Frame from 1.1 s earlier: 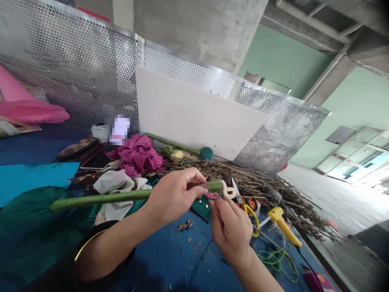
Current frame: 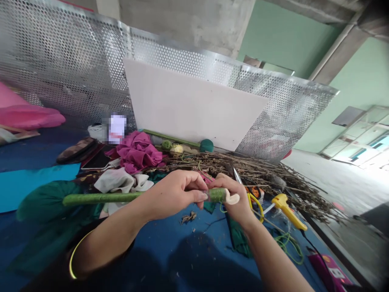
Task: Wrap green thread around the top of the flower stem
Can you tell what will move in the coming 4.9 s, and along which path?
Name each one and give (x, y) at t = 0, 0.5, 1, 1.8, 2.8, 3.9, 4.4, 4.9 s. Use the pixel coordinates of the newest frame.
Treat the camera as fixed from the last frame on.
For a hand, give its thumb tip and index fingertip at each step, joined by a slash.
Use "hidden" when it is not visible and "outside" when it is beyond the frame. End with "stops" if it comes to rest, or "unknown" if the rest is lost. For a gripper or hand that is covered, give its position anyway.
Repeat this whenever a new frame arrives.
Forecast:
green-wrapped flower stem with white hook and dark green head: (132, 197) (143, 202) (142, 201) (132, 198) (132, 194) (134, 188) (136, 188) (138, 192)
thin green thread: (210, 187) (213, 199) (218, 191) (216, 186) (212, 188) (208, 186) (207, 189) (207, 183)
left hand: (208, 196)/(208, 197) (213, 210)/(208, 223) (210, 202)/(216, 206) (206, 185)/(208, 181) (204, 182)/(206, 180) (201, 180)/(202, 179) (203, 185)/(205, 184) (206, 188)/(201, 198)
right hand: (211, 188)/(210, 195) (212, 195)/(217, 201) (219, 190)/(224, 198) (224, 193)/(221, 207) (216, 194)/(212, 203) (212, 192)/(207, 201) (209, 188)/(206, 197) (208, 193)/(208, 200)

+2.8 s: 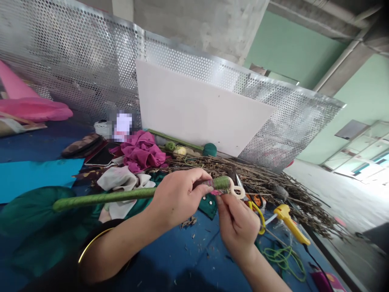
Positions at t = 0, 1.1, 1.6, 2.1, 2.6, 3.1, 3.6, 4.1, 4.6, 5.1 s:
green-wrapped flower stem with white hook and dark green head: (136, 194) (139, 187) (141, 188) (143, 192) (149, 198) (151, 200) (146, 198) (141, 193) (140, 193) (140, 190)
thin green thread: (217, 193) (213, 191) (211, 193) (212, 188) (216, 197) (216, 202) (219, 199) (222, 193) (221, 194) (218, 193)
left hand: (209, 187)/(211, 185) (206, 185)/(207, 183) (208, 189)/(210, 189) (211, 193)/(205, 203) (216, 207)/(211, 219) (212, 213)/(213, 225) (216, 204)/(218, 211) (212, 196)/(216, 191) (212, 193)/(221, 186) (208, 187)/(212, 182)
right hand: (221, 200)/(216, 209) (216, 198)/(211, 207) (213, 193)/(210, 202) (212, 198)/(211, 205) (217, 196)/(217, 202) (221, 197)/(221, 207) (227, 199)/(228, 211) (228, 200)/(226, 207) (226, 202)/(223, 212) (222, 202)/(216, 202)

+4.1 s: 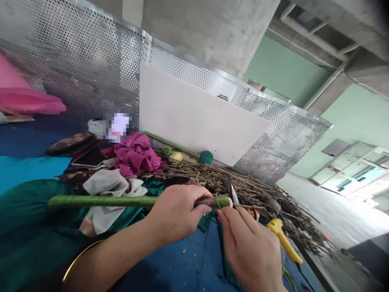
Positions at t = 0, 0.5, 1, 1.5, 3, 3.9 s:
green-wrapped flower stem with white hook and dark green head: (132, 201) (132, 201) (132, 197) (134, 196) (144, 206) (136, 200)
left hand: (209, 207)/(213, 203) (209, 205)/(218, 197) (205, 198)/(209, 193) (206, 196)/(208, 194) (213, 220)/(210, 224) (208, 207)/(215, 204)
right hand: (225, 214)/(222, 221) (223, 216)/(219, 226) (219, 216)/(212, 214) (216, 209)/(210, 220) (214, 208)/(216, 215) (218, 210)/(221, 219)

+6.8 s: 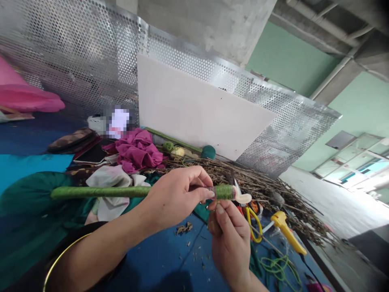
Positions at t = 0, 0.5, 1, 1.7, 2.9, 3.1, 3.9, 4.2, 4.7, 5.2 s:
green-wrapped flower stem with white hook and dark green head: (132, 191) (136, 193) (142, 199) (143, 201) (134, 191) (135, 191) (138, 197) (145, 203) (145, 203) (137, 197)
thin green thread: (216, 200) (216, 207) (215, 209) (219, 206) (212, 203) (213, 199) (212, 200) (215, 207) (214, 208) (216, 202)
left hand: (212, 192)/(210, 192) (213, 198)/(211, 201) (216, 217)/(213, 220) (213, 213)/(214, 224) (209, 192)/(211, 191) (210, 193)/(213, 193) (211, 208)/(211, 206) (216, 221)/(213, 222) (209, 222)/(208, 236) (212, 200)/(219, 200)
right hand: (219, 205)/(211, 208) (215, 202)/(215, 213) (219, 205)/(216, 214) (223, 205)/(223, 217) (216, 206)/(210, 214) (216, 202)/(210, 209) (214, 203)/(213, 208) (217, 204)/(218, 209) (220, 204)/(219, 214) (220, 209)/(220, 210)

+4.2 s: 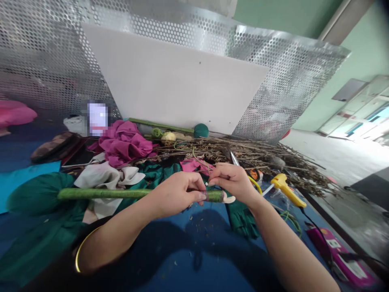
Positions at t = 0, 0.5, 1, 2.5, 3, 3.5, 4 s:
green-wrapped flower stem with white hook and dark green head: (129, 194) (131, 195) (119, 191) (117, 189) (113, 188) (115, 188) (125, 195)
thin green thread: (207, 183) (205, 185) (204, 179) (203, 182) (201, 182) (201, 162) (206, 186)
left hand: (207, 197)/(205, 198) (201, 199)/(203, 211) (200, 178)/(209, 176) (197, 177)/(202, 176) (197, 177)/(196, 180) (197, 178)/(198, 185) (206, 201)/(204, 202)
right hand: (208, 180)/(210, 185) (210, 180)/(211, 190) (207, 186)/(209, 186) (203, 179)/(207, 185) (202, 184)/(202, 188) (203, 181)/(200, 186) (208, 183)/(210, 190)

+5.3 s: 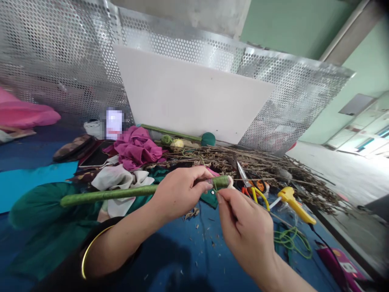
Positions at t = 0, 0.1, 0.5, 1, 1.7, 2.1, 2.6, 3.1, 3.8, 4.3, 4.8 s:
green-wrapped flower stem with white hook and dark green head: (134, 191) (135, 193) (136, 194) (133, 190) (135, 192) (138, 194) (143, 196) (150, 199) (135, 193) (131, 193) (133, 189)
thin green thread: (216, 188) (215, 188) (215, 189) (213, 189) (211, 194) (210, 184) (212, 182) (216, 196) (218, 190) (215, 195) (215, 193)
left hand: (211, 185)/(216, 183) (210, 184)/(216, 181) (210, 186)/(217, 183) (207, 183)/(213, 180) (209, 188)/(214, 193) (212, 193)/(216, 195) (216, 200)/(212, 195) (216, 209)/(217, 222) (213, 183)/(220, 176) (210, 184)/(217, 179) (207, 188)/(212, 179)
right hand: (223, 199)/(217, 205) (222, 199)/(216, 204) (221, 196)/(214, 199) (219, 201)/(213, 201) (210, 190)/(212, 202) (211, 196)/(219, 206) (215, 192)/(216, 195) (224, 197)/(226, 209) (225, 205)/(221, 210) (223, 210)/(217, 220) (222, 208)/(214, 210)

